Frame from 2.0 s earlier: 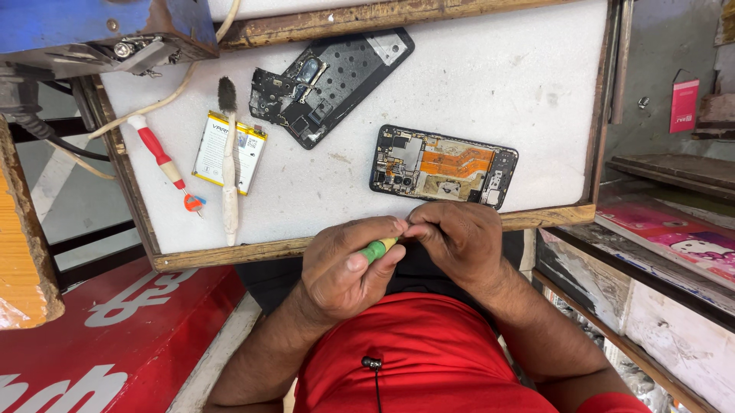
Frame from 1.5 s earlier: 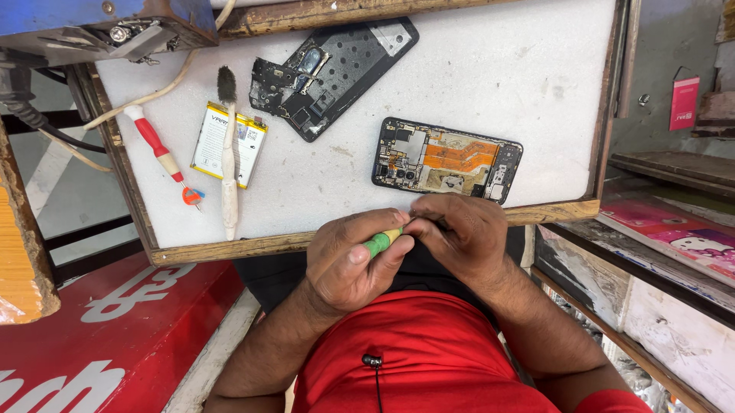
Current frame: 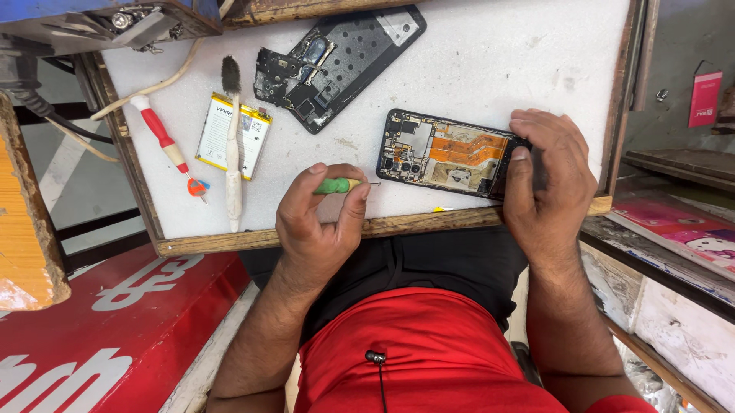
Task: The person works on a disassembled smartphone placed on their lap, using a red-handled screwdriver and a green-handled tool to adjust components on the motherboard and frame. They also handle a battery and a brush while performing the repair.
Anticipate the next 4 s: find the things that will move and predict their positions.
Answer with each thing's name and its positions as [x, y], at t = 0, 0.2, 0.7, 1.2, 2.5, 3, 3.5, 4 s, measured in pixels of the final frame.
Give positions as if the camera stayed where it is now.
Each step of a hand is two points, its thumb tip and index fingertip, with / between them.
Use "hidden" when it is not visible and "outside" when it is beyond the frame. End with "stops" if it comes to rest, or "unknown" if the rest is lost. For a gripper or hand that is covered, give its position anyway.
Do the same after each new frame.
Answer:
green-handled screwdriver: [338, 185] [337, 185] [337, 189] [336, 187] [326, 196] [387, 205] [333, 175] [340, 166]
left hand: [363, 184]/[323, 168] [361, 184]/[321, 170] [360, 186]/[323, 172] [361, 185]/[324, 171] [350, 190]/[313, 174] [371, 204]/[376, 187] [353, 168]/[345, 157] [357, 158]/[352, 143]
right hand: [523, 137]/[509, 113] [527, 140]/[513, 117] [529, 138]/[514, 116] [530, 146]/[514, 127] [526, 148]/[512, 127] [508, 159]/[500, 138] [510, 153]/[500, 137] [510, 150]/[497, 136]

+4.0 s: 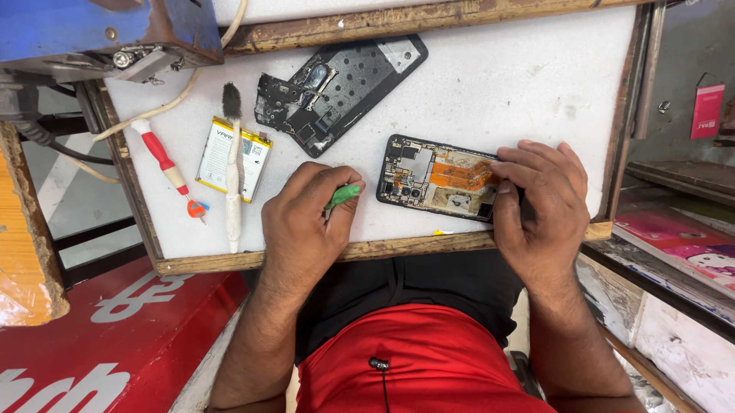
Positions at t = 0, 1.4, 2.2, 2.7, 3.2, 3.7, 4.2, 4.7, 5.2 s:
green-handled screwdriver: [341, 196] [399, 183] [387, 154] [389, 156] [376, 154] [415, 194] [427, 195] [416, 184] [415, 183]
left hand: [358, 189]/[353, 174] [400, 190]/[408, 165] [408, 168]/[405, 159] [413, 171]/[406, 161] [403, 162]/[400, 148] [408, 186]/[412, 165] [403, 188]/[404, 178] [408, 193]/[403, 170] [400, 193]/[401, 166]
right hand: [511, 182]/[497, 169] [519, 184]/[504, 170] [518, 184]/[503, 171] [518, 188]/[501, 173] [521, 190]/[501, 174] stops

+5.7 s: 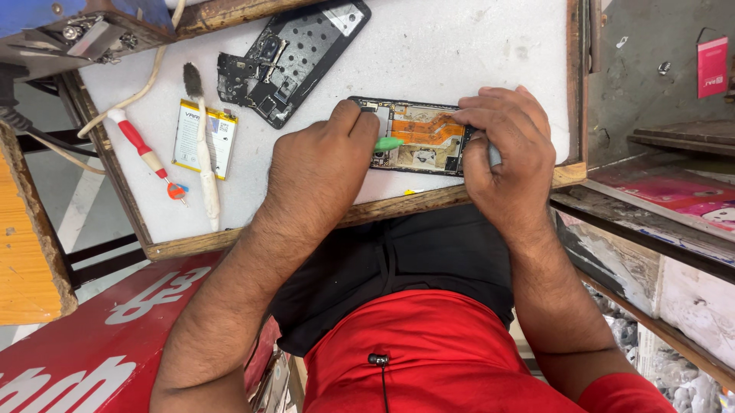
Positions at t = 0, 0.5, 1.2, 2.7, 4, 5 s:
green-handled screwdriver: [386, 145] [365, 162] [253, 132] [336, 128] hidden [286, 122]
left hand: [360, 143]/[362, 125] [348, 152]/[362, 131] [275, 141]/[263, 109] [360, 134]/[323, 112] [374, 144]/[374, 111] [306, 139]/[270, 93]
right hand: [485, 133]/[461, 118] [485, 133]/[460, 118] [481, 130]/[456, 113] [475, 138]/[447, 123] [473, 140]/[447, 125] [437, 152]/[435, 126]

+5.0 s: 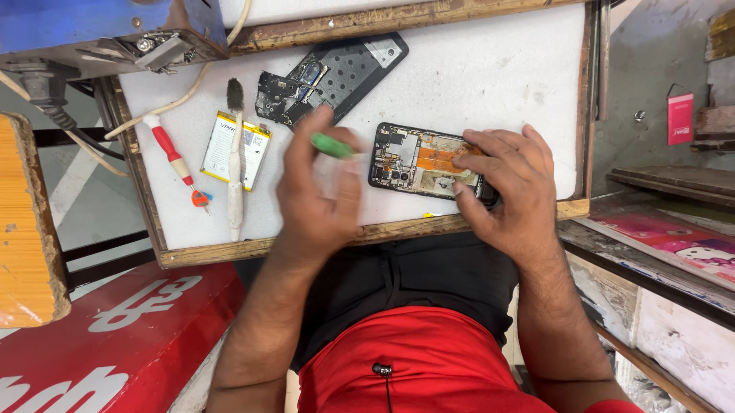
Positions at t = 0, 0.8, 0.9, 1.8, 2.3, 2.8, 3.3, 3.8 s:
green-handled screwdriver: [334, 147] [236, 130] [259, 145] [383, 122] [396, 126] [400, 132] [400, 138] [387, 147]
small black motherboard cover: [280, 99] [283, 112] [311, 125] [405, 153] stops
left hand: [348, 164]/[325, 120] [279, 120]/[267, 93] [297, 138]/[296, 118] [403, 131]/[397, 132] [406, 131]/[403, 122] [403, 137]/[407, 122] [401, 143]/[407, 122] [391, 166]/[398, 117]
right hand: [457, 184]/[459, 161] [437, 209]/[440, 167] [440, 193]/[442, 165] [429, 175]/[438, 158] [418, 195]/[424, 165] [417, 199]/[421, 166] [415, 201]/[423, 167] [413, 198]/[425, 161]

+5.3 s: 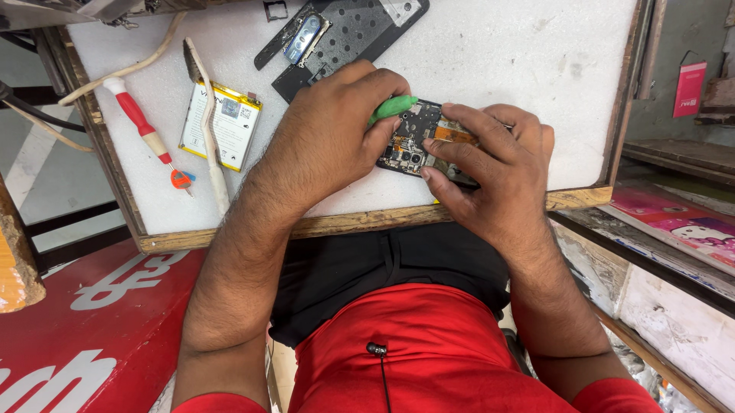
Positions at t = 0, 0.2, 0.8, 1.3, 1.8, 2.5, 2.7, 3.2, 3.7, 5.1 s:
green-handled screwdriver: [393, 108] [392, 106] [386, 102] [388, 108] [387, 104] [362, 92] [297, 118] [335, 147] [397, 136] hidden
small black motherboard cover: [415, 125] [415, 124] [412, 122] [412, 127] [413, 129] [412, 131] [349, 144] [325, 160] stops
left hand: [400, 121]/[401, 96] [399, 122]/[399, 95] [396, 121]/[393, 96] [398, 124]/[397, 97] [401, 131]/[397, 96] [396, 115]/[397, 98] [336, 127]/[337, 105] [369, 148]/[345, 121] [429, 145]/[409, 101] [423, 150]/[463, 117]
right hand: [426, 173]/[436, 152] [426, 172]/[436, 151] [424, 173]/[431, 150] [423, 174]/[431, 152] [422, 175]/[431, 150] [425, 166]/[437, 137] [436, 161]/[442, 135] [439, 156]/[440, 139] [441, 153]/[443, 139] [446, 155]/[445, 140]

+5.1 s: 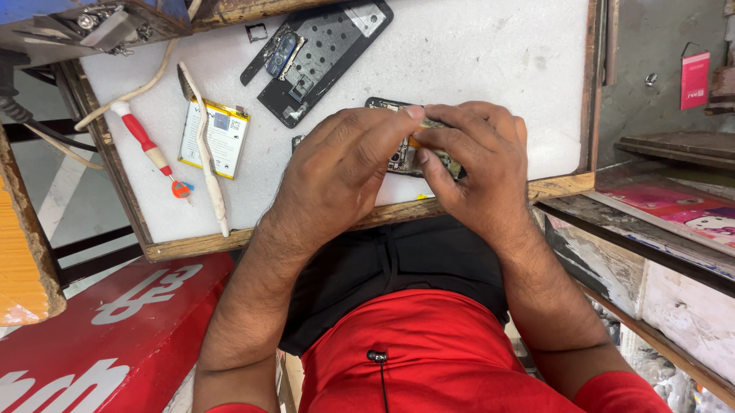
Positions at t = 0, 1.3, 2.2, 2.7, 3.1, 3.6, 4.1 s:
left hand: [396, 146]/[417, 110] [407, 152]/[442, 128] [401, 151]/[429, 127] [401, 153]/[421, 127] [401, 157]/[429, 131] [398, 149]/[424, 123] [412, 156]/[436, 132]

